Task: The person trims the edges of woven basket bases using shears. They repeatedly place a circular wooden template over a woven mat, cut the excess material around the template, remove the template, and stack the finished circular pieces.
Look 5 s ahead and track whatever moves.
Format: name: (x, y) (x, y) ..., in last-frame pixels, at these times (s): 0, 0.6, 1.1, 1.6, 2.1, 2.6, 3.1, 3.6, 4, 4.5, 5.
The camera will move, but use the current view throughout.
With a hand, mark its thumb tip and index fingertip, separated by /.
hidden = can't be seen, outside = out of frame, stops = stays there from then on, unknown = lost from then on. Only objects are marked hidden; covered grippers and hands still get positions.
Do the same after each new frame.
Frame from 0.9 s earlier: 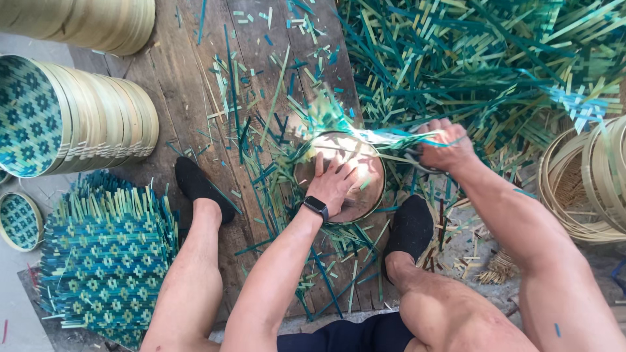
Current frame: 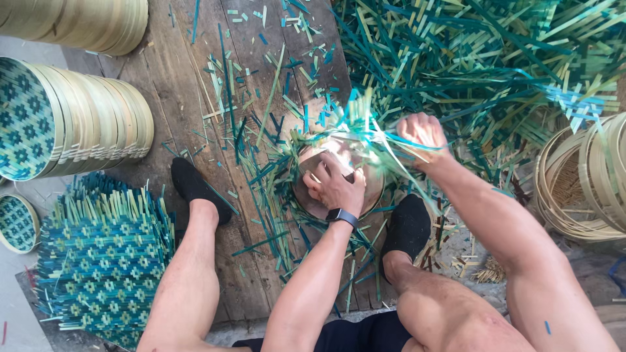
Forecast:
large metal shears: (393, 145) (401, 151) (408, 148) (399, 147) (403, 158) (400, 152) (391, 151) (383, 122) (463, 110) (446, 155) (446, 155)
round wooden template: (337, 179) (333, 178) (333, 183) (331, 183) (326, 187) (330, 187) (329, 191) (328, 190) (325, 190) (339, 186) (340, 184)
round teal woven basket base with bamboo rim: (337, 179) (333, 178) (333, 183) (331, 183) (326, 187) (330, 187) (329, 191) (328, 190) (325, 190) (339, 186) (340, 184)
left hand: (359, 173)/(324, 153) (352, 187)/(302, 167) (350, 201)/(313, 160) (339, 208)/(324, 158) (326, 203)/(332, 167) (330, 199)/(346, 178) (324, 204)/(347, 189) (328, 196)/(351, 182) (333, 215)/(326, 168) (333, 146)/(335, 138) (320, 140)/(312, 139)
right hand: (405, 139)/(408, 126) (415, 146)/(419, 138) (413, 150)/(418, 141) (416, 146)/(418, 140) (421, 147)/(420, 141) (412, 152)/(416, 148) (397, 157)/(404, 140) (405, 133)/(403, 127) (464, 122)/(450, 129) (380, 171)/(383, 170) (373, 191)/(394, 174)

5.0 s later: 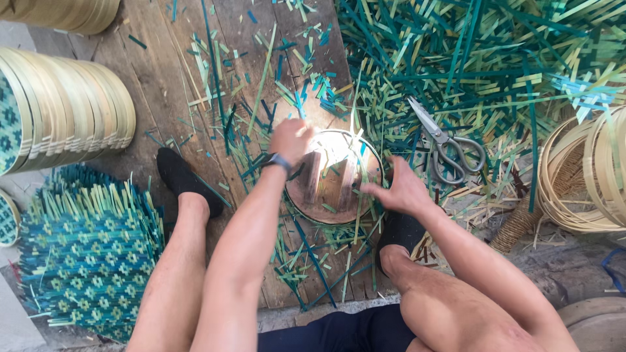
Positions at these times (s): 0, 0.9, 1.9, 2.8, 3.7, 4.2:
round wooden template: (333, 177) (332, 174) (331, 157) (413, 175) (322, 159) (321, 155)
round teal woven basket base with bamboo rim: (333, 177) (331, 175) (321, 155) (252, 87) hidden hidden
left hand: (311, 130)/(303, 129) (300, 206)/(306, 211) (309, 215)/(294, 202) (259, 139)/(270, 139) (149, 232)/(104, 216) (161, 262)/(129, 259)
right hand: (366, 185)/(389, 167) (379, 182)/(383, 175) (345, 181)/(350, 163) (442, 192)/(416, 170) (358, 188)/(353, 193) (362, 196)/(363, 201)

